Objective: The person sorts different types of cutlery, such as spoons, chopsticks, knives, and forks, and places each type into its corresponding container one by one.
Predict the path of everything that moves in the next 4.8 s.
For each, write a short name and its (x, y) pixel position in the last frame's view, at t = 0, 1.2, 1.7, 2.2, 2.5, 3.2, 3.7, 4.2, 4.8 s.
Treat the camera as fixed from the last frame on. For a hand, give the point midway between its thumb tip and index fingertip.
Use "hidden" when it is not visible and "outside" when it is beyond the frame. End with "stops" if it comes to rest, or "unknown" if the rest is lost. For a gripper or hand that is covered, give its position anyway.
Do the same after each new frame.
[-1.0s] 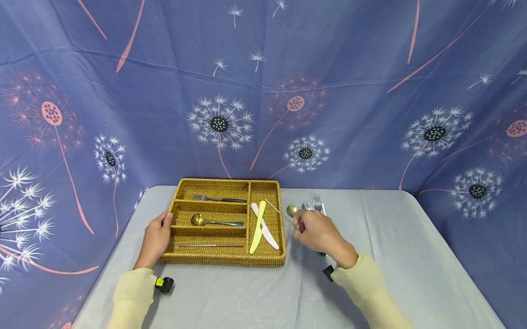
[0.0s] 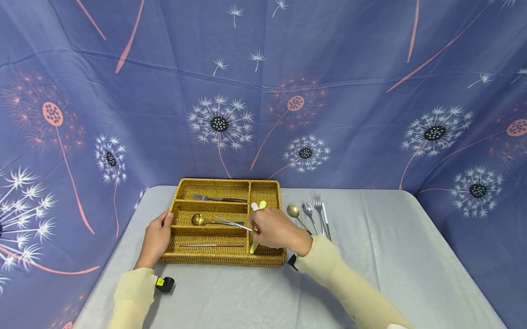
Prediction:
thin silver chopstick: (249, 229) (214, 241) (213, 242) (211, 253) stops
right hand: (261, 236) (228, 242) (226, 242) (229, 238) (255, 238) (306, 249) (326, 250) (342, 228) (334, 221)

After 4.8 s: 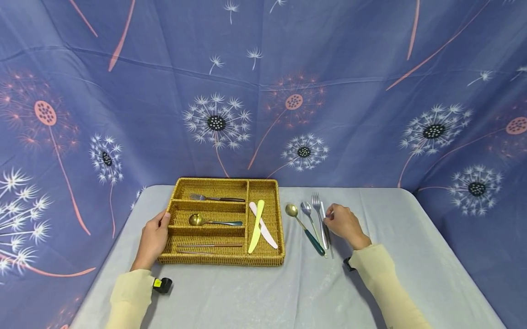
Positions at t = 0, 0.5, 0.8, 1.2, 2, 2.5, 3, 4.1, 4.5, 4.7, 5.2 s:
white-handled chopstick: (327, 229) (326, 229) (326, 230) (326, 229) (329, 232) (331, 234) (334, 235) (339, 238) (337, 238) (336, 236) (323, 231)
right hand: (333, 220) (332, 223) (332, 223) (332, 224) (333, 228) (335, 230) (337, 232) (340, 234) (339, 234) (337, 232) (323, 226)

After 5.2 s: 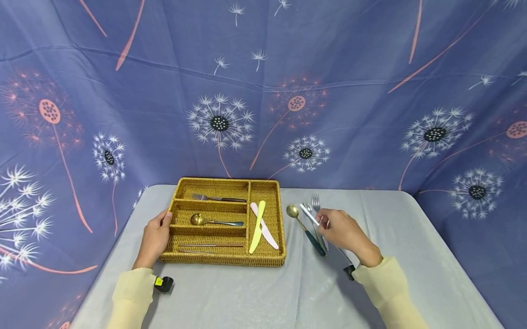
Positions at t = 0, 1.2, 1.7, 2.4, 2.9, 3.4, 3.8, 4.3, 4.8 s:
white-handled chopstick: (324, 232) (231, 235) (211, 241) (210, 240) (211, 245) stops
right hand: (325, 228) (236, 239) (213, 245) (208, 244) (210, 243) (233, 234) (285, 235) (312, 246) (332, 240)

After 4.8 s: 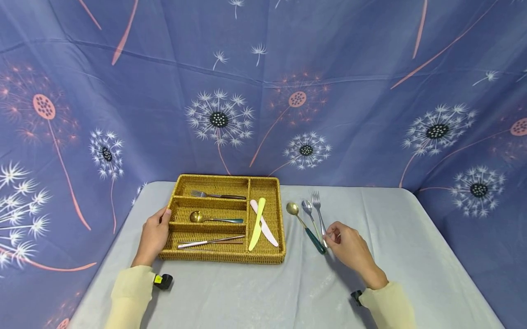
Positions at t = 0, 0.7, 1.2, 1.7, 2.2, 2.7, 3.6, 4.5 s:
silver fork: (321, 219) (321, 219) (321, 220) (321, 220) (328, 227) (333, 233) (337, 234) (325, 224)
right hand: (332, 239) (332, 218) (327, 223) (329, 225) (335, 233) (342, 240) (345, 240) (332, 227)

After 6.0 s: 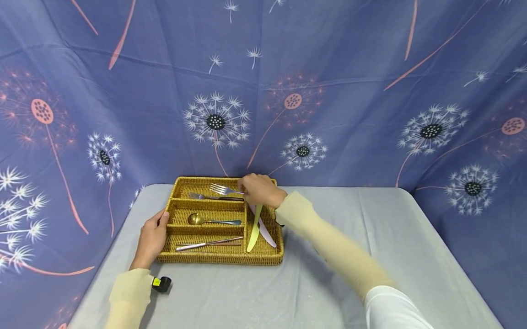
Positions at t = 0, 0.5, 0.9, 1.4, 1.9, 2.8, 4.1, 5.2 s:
silver fork: (241, 193) (221, 192) (213, 193) (217, 197) stops
small silver spoon: (311, 222) (311, 222) (311, 222) (311, 222) (311, 222) (311, 222) (314, 223) (327, 237)
right hand: (247, 195) (230, 191) (221, 191) (219, 192) (237, 195) (311, 224) (320, 229) (334, 244)

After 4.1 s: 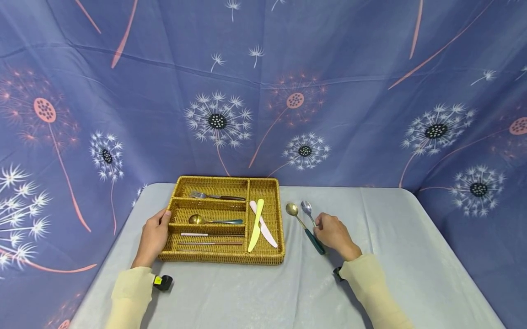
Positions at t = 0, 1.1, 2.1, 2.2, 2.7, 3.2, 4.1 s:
small silver spoon: (315, 224) (328, 238) (327, 241) (325, 240) (299, 223) (260, 214) (215, 213)
right hand: (322, 230) (335, 245) (339, 247) (337, 245) (310, 225) (273, 214) (227, 212)

